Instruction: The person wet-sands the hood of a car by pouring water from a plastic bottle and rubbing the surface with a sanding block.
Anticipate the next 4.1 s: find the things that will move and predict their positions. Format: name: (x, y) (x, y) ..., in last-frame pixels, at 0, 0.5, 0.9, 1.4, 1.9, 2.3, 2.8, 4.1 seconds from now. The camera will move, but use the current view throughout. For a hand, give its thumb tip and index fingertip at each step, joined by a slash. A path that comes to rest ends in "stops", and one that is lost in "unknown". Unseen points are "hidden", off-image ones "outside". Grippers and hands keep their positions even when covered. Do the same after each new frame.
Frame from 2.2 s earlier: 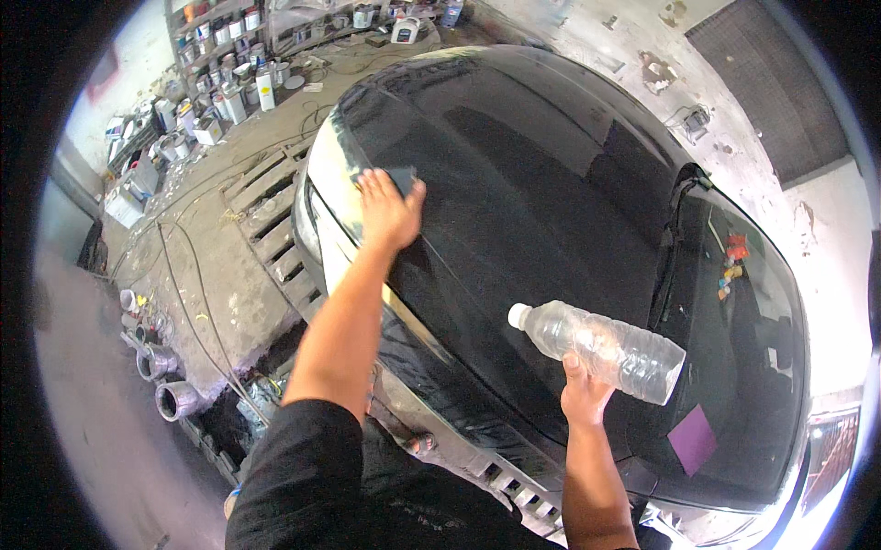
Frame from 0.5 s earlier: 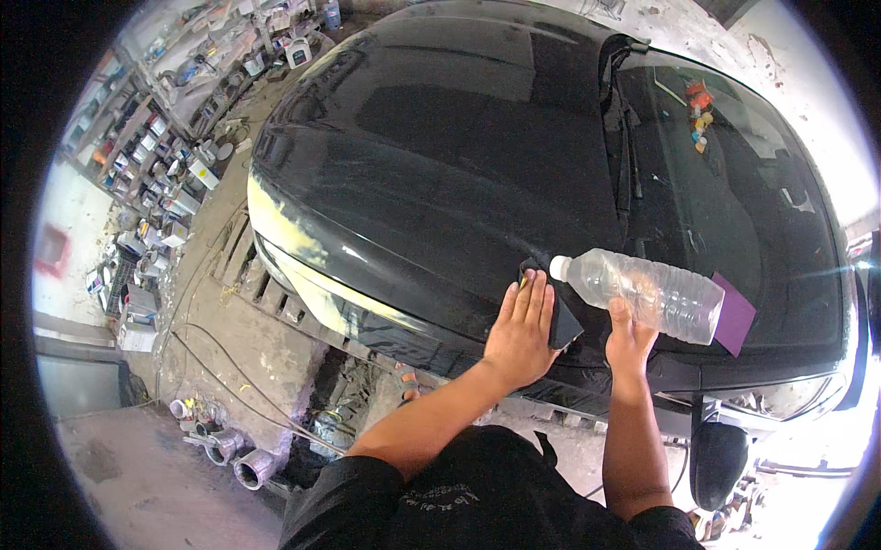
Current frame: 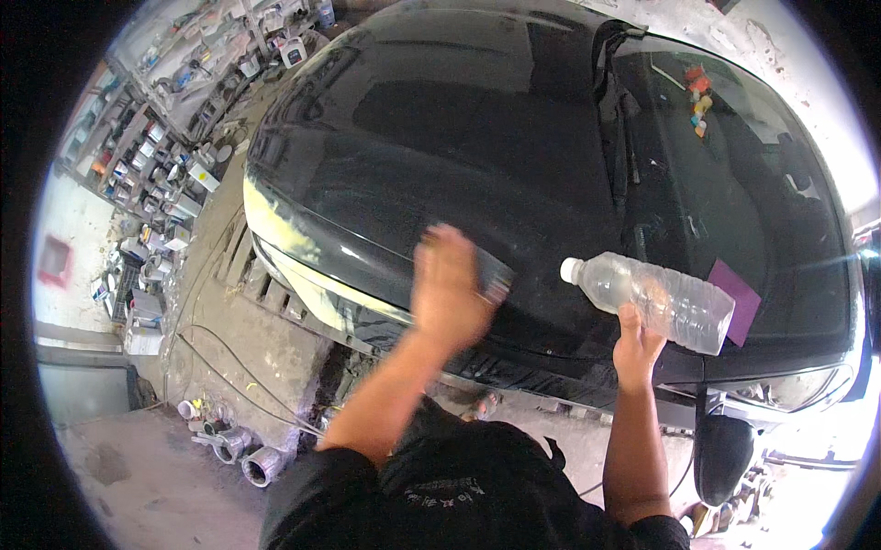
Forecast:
clear plastic water bottle: (651, 300) (646, 286) (642, 282) (647, 289) (661, 289) (669, 281) (690, 296) (677, 298)
dark sanding block: (476, 269) (442, 224) (386, 192) (391, 178) (418, 174) (534, 238) (603, 265) (508, 233)
left hand: (487, 282)/(453, 233) (461, 237)/(420, 196) (424, 204)/(382, 172) (438, 192)/(393, 160) (465, 194)/(425, 158) (541, 247)/(513, 197) (610, 286)/(596, 234) (526, 250)/(501, 201)
right hand: (622, 306)/(639, 282) (617, 292)/(634, 269) (614, 288)/(634, 264) (620, 295)/(640, 273) (633, 290)/(651, 271) (639, 282)/(659, 264) (665, 290)/(682, 275) (656, 296)/(670, 276)

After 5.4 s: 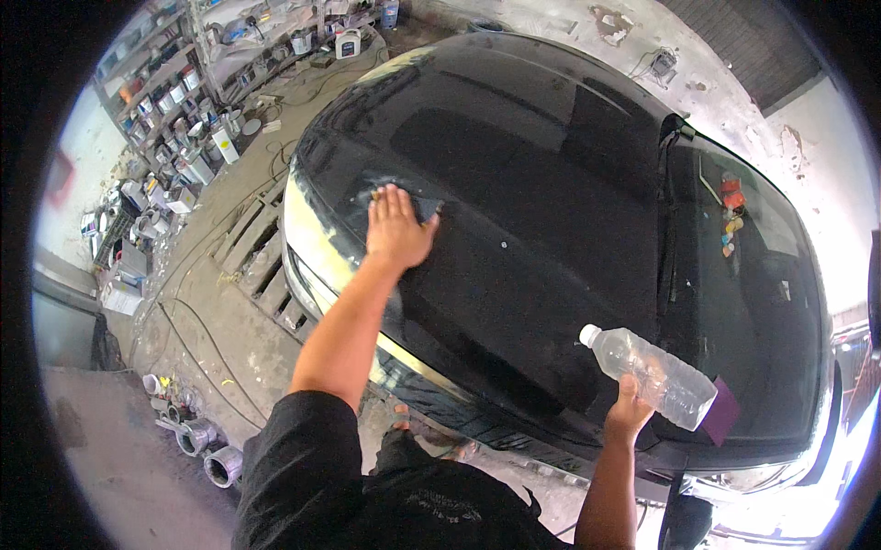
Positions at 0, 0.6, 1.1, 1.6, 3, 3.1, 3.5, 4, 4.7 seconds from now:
clear plastic water bottle: (650, 375) (642, 368) (645, 374) (640, 376) (609, 340) (609, 339) (608, 338) (614, 344) (645, 440)
dark sanding block: (412, 205) (433, 263) (449, 275) (361, 212) (358, 201) (358, 200) (359, 210) (448, 308) (580, 395)
left hand: (453, 233)/(420, 197) (451, 275)/(414, 236) (463, 289)/(428, 251) (390, 235)/(368, 201) (419, 262)/(395, 215) (378, 219)/(351, 187) (387, 235)/(365, 197) (437, 339)/(457, 282) (547, 437)/(586, 395)
right hand: (622, 375)/(646, 356) (615, 365)/(637, 345) (624, 378)/(636, 357) (617, 375)/(636, 356) (578, 338)/(605, 319) (578, 338)/(605, 318) (574, 337)/(603, 319) (584, 340)/(608, 323) (628, 433)/(646, 421)

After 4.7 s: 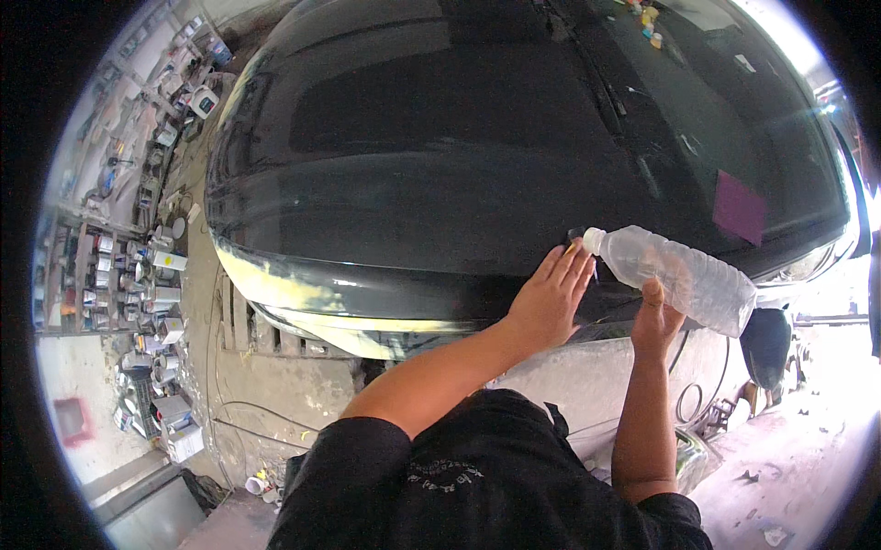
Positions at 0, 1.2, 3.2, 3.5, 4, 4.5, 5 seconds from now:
clear plastic water bottle: (672, 278) (712, 331) (717, 361) (716, 352) (715, 324) (693, 301) (670, 267)
dark sanding block: (578, 261) (529, 193) (602, 270) (667, 267) (637, 259) (470, 234) (318, 199)
left hand: (571, 322)/(584, 259) (550, 219)/(516, 165) (588, 292)/(624, 253) (653, 291)/(676, 269) (619, 298)/(643, 262) (491, 259)/(467, 214) (336, 219)/(308, 204)
right hand: (647, 280)/(663, 256) (694, 330)/(706, 308) (699, 355)/(718, 343) (697, 347)/(715, 335) (697, 324)/(708, 304) (671, 306)/(684, 279) (643, 275)/(660, 246)

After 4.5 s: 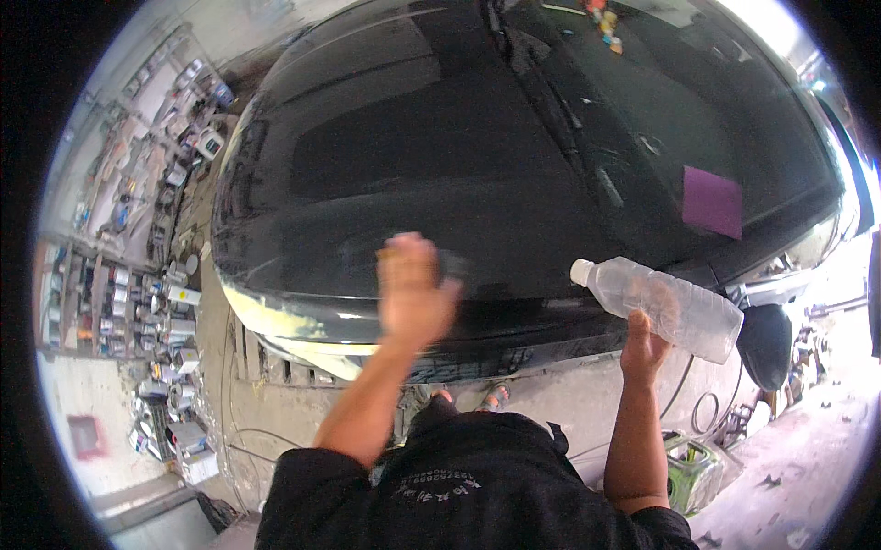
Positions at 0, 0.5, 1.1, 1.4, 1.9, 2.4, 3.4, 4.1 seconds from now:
clear plastic water bottle: (659, 307) (627, 274) (484, 277) (387, 331) (382, 320) (246, 354) (149, 304) (168, 199)
dark sanding block: (431, 264) (301, 242) (332, 258) (336, 271) (346, 305) (272, 341) (180, 262) (175, 178)
left hand: (453, 286)/(427, 246) (318, 259)/(295, 246) (293, 251)/(330, 232) (317, 269)/(364, 248) (330, 306)/(369, 283) (224, 366)/(257, 345) (148, 307)/(153, 299) (167, 211)/(167, 197)
right hand: (632, 314)/(650, 285) (595, 286)/(618, 254) (432, 274)/(467, 207) (396, 317)/(372, 294) (400, 321)/(361, 315) (275, 337)/(285, 327) (179, 263)/(183, 252) (174, 174)/(180, 176)

